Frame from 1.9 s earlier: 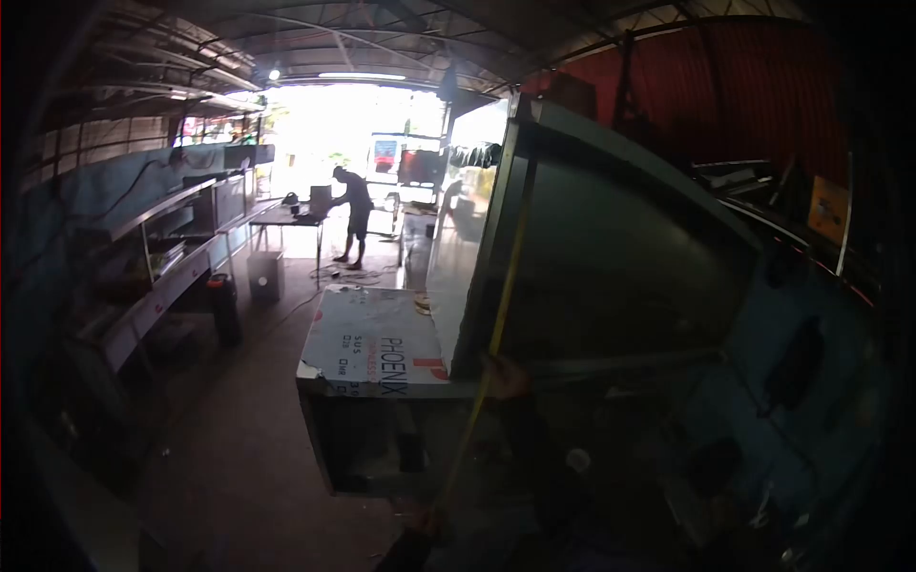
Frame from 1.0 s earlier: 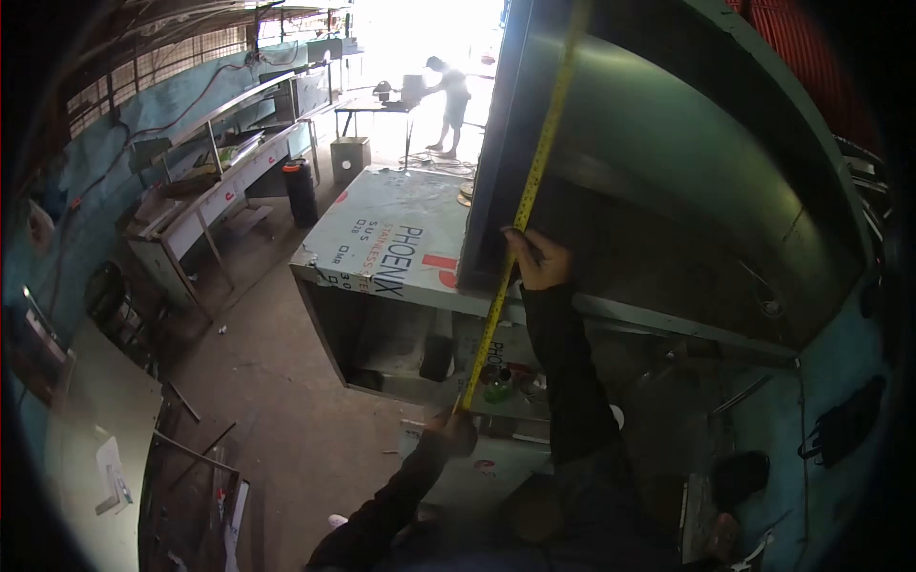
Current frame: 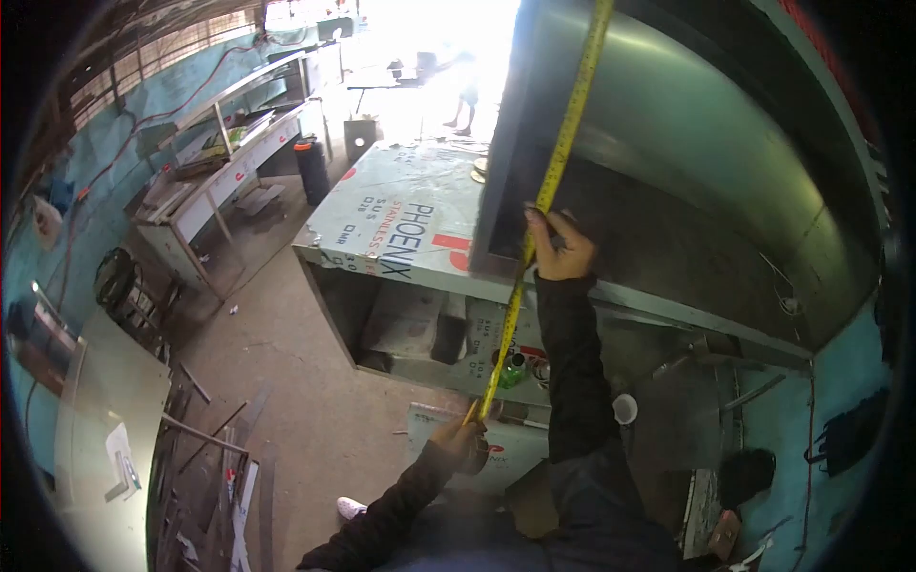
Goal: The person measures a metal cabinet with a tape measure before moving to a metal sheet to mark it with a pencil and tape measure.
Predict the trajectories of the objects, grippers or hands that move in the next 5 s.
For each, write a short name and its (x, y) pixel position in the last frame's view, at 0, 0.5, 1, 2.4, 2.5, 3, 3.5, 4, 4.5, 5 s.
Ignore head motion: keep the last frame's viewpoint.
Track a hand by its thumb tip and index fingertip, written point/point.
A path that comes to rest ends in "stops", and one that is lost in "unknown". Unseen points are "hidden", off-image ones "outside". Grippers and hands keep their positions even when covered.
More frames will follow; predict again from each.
yellow tape measure: (544, 204) (422, 413) (185, 552) (126, 522) stops
orange pencil: (469, 415) (364, 507) outside (117, 534) (112, 530) (115, 534) (131, 531) (132, 534) (123, 542) (132, 548)
left hand: (470, 426)/(478, 427) (365, 517)/(369, 505) outside (118, 540)/(121, 535) (112, 535)/(115, 530) (118, 532)/(121, 528) (138, 535)/(133, 530) (139, 537)/(134, 532) (127, 539)/(127, 534) (136, 545)/(133, 542)
right hand: (532, 217)/(534, 206) (392, 452)/(389, 452) outside (149, 548)/(155, 550) stops

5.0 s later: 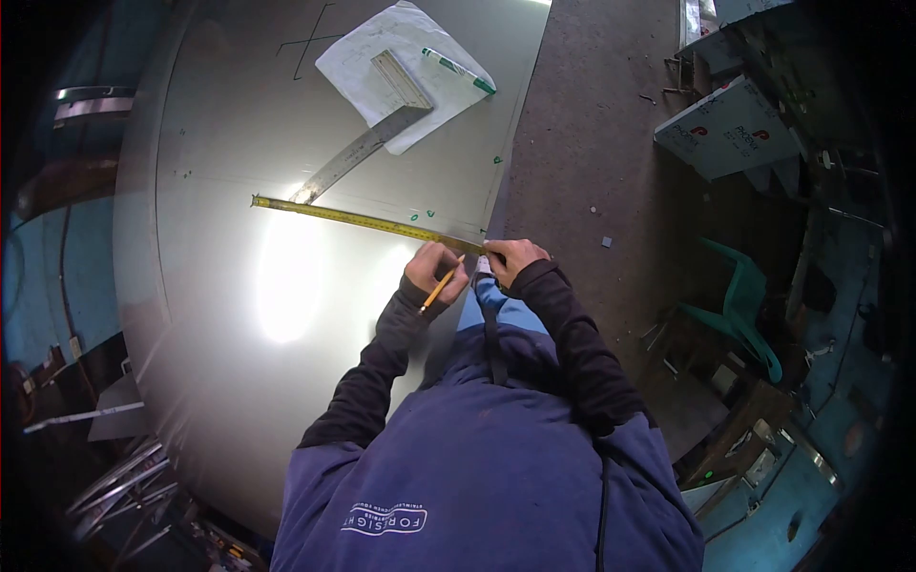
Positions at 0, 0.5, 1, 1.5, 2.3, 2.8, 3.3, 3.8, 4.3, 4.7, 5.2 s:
yellow tape measure: (378, 225) (377, 225) (376, 225) (375, 223) (355, 217) (368, 221) (368, 221) (355, 218) stops
orange pencil: (441, 285) (446, 281) (447, 283) (446, 282) (388, 262) (350, 211) (358, 150) (401, 241) (400, 243) (347, 251) (351, 270)
steel try square: (382, 132) (382, 132) (382, 132) (382, 132) (382, 132) (378, 135) (397, 85) stops
white paper sheet: (404, 74) (404, 74) (404, 74) (404, 74) (404, 74) (404, 74) (431, 46) stops
green and white marker: (459, 71) (459, 71) (459, 71) (459, 71) (459, 71) (459, 71) (494, 47) (501, 43) stops
left hand: (459, 265)/(450, 262) (462, 264)/(454, 260) (462, 264)/(454, 261) (464, 264)/(454, 261) (403, 228)/(401, 221) (357, 187)/(353, 170) (377, 138)/(377, 116) (430, 239)/(421, 228) (427, 240)/(419, 228) (371, 217)/(367, 192) (371, 245)/(366, 236)

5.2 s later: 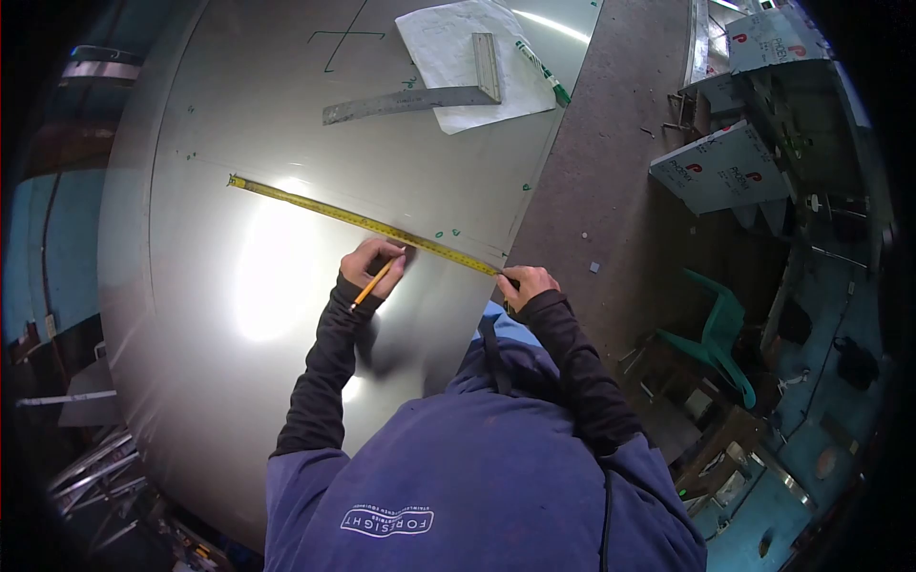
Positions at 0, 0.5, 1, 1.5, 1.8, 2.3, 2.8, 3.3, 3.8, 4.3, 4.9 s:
yellow tape measure: (376, 227) (371, 221) (365, 214) (367, 213) (368, 212) (369, 213) (369, 212) (363, 211) (339, 219) (366, 212) (365, 212)
orange pencil: (375, 282) (248, 233) (244, 225) (247, 217) (246, 217) (251, 213) (243, 214) (232, 219) stops
left hand: (398, 259)/(393, 249) (265, 212)/(260, 211) (257, 210)/(255, 208) (260, 206)/(257, 202) (261, 205)/(258, 202) (264, 205)/(260, 200) (259, 203)/(254, 201) (248, 207)/(244, 206) (237, 198)/(233, 196) (250, 208)/(247, 206) (243, 207)/(241, 207)

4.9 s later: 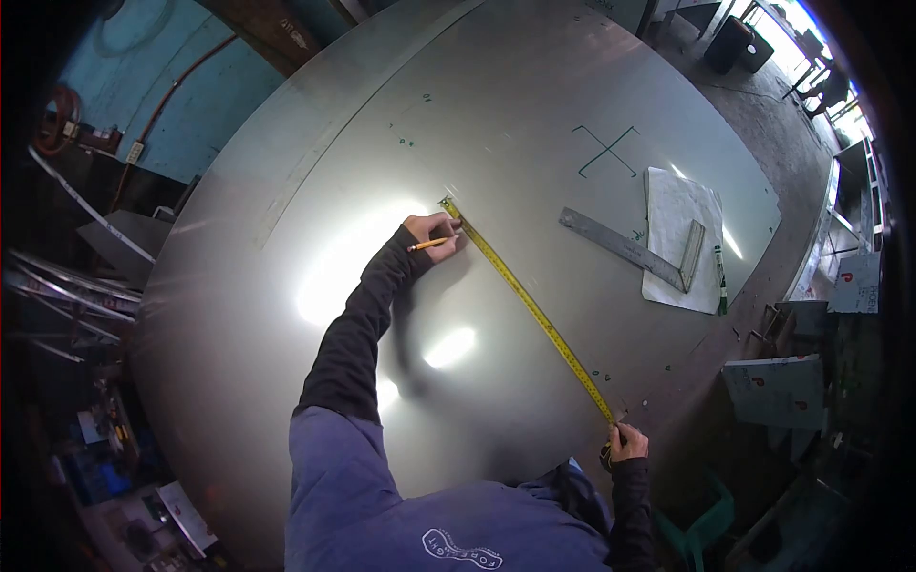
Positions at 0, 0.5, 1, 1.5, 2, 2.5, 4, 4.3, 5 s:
yellow tape measure: (535, 310) (535, 311) (536, 307) (537, 308) (535, 310) (533, 309) (543, 408) (510, 467) (528, 465)
orange pencil: (432, 243) (434, 237) (434, 239) (436, 239) (438, 240) (438, 237) (399, 474) (446, 518) (562, 451)
left hand: (451, 240)/(447, 237) (454, 238)/(453, 235) (453, 238)/(452, 235) (457, 239)/(453, 235) (454, 241)/(452, 237) (456, 237)/(452, 233) (392, 450)/(386, 440) (442, 490)/(436, 487) (564, 430)/(564, 431)
right hand: (615, 427)/(616, 427) (615, 428)/(616, 426) (615, 428)/(616, 428) (616, 430)/(616, 429) (617, 428)/(616, 430) (617, 428)/(616, 428) (645, 473)/(642, 471) (627, 470)/(628, 464) (626, 395)/(622, 388)

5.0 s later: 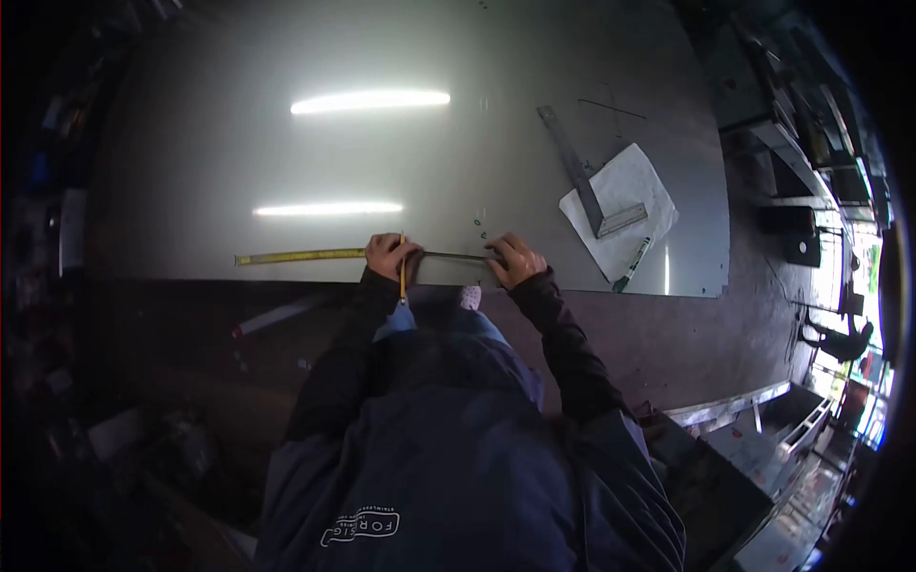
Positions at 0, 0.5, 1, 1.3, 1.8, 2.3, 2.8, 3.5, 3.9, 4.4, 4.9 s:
yellow tape measure: (366, 253) (366, 248) (371, 248) (371, 249) (373, 248) (373, 249) (372, 248) (382, 113) (386, 80) stops
orange pencil: (402, 269) (404, 266) (418, 286) (449, 290) (451, 288) (449, 285) (414, 280) (396, 125) (397, 91) stops
left hand: (418, 252)/(417, 248) (421, 251)/(420, 244) (434, 258)/(435, 237) (461, 269)/(454, 263) (462, 269)/(454, 264) (464, 268)/(454, 263) (429, 249)/(426, 243) (409, 114)/(401, 106) (408, 83)/(403, 76) stops
right hand: (490, 261)/(491, 254) (488, 258)/(491, 255) (489, 259)/(491, 257) (489, 259)/(490, 256) (489, 260)/(491, 254) (489, 259)/(490, 256) (489, 259)/(491, 257) (501, 115)/(502, 113) (497, 92)/(497, 92) stops

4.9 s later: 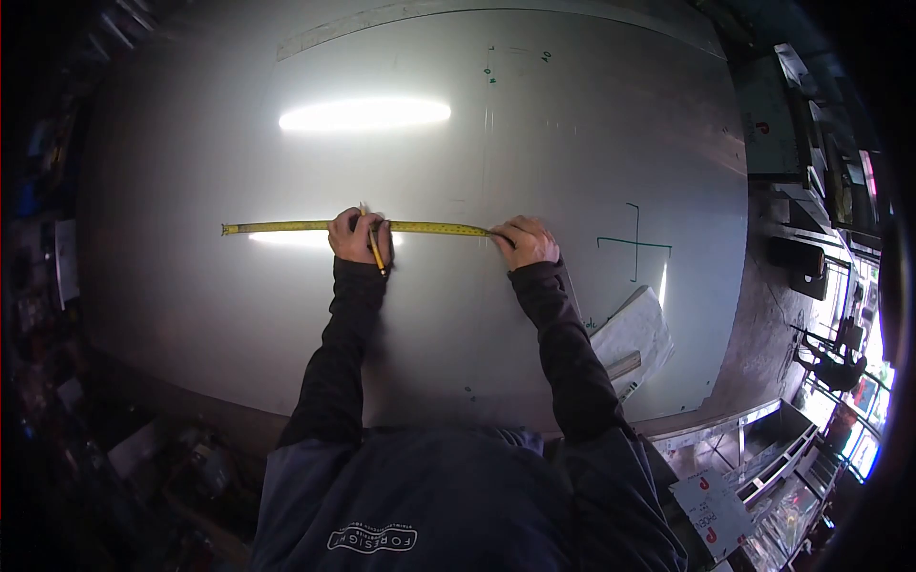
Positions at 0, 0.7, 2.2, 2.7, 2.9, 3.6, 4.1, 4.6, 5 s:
yellow tape measure: (361, 226) (361, 224) (366, 223) (373, 214) (377, 210) (439, 366) (527, 433) (458, 422) (348, 486)
orange pencil: (374, 243) (378, 262) (450, 268) (320, 378) (297, 420) (281, 423) (296, 446) (342, 489) (345, 520)
left hand: (385, 224)/(379, 219) (390, 228)/(389, 215) (467, 248)/(455, 244) (321, 348)/(320, 339) (287, 398)/(285, 389) (280, 405)/(276, 403) (286, 435)/(295, 421) (337, 479)/(338, 469) (350, 507)/(343, 508)
right hand: (496, 236)/(498, 233) (494, 237)/(496, 232) (494, 237)/(496, 233) (498, 245)/(502, 239) (503, 289)/(506, 281) (453, 459)/(448, 456) (496, 490)/(490, 488) (497, 481)/(493, 478) (438, 501)/(438, 493)

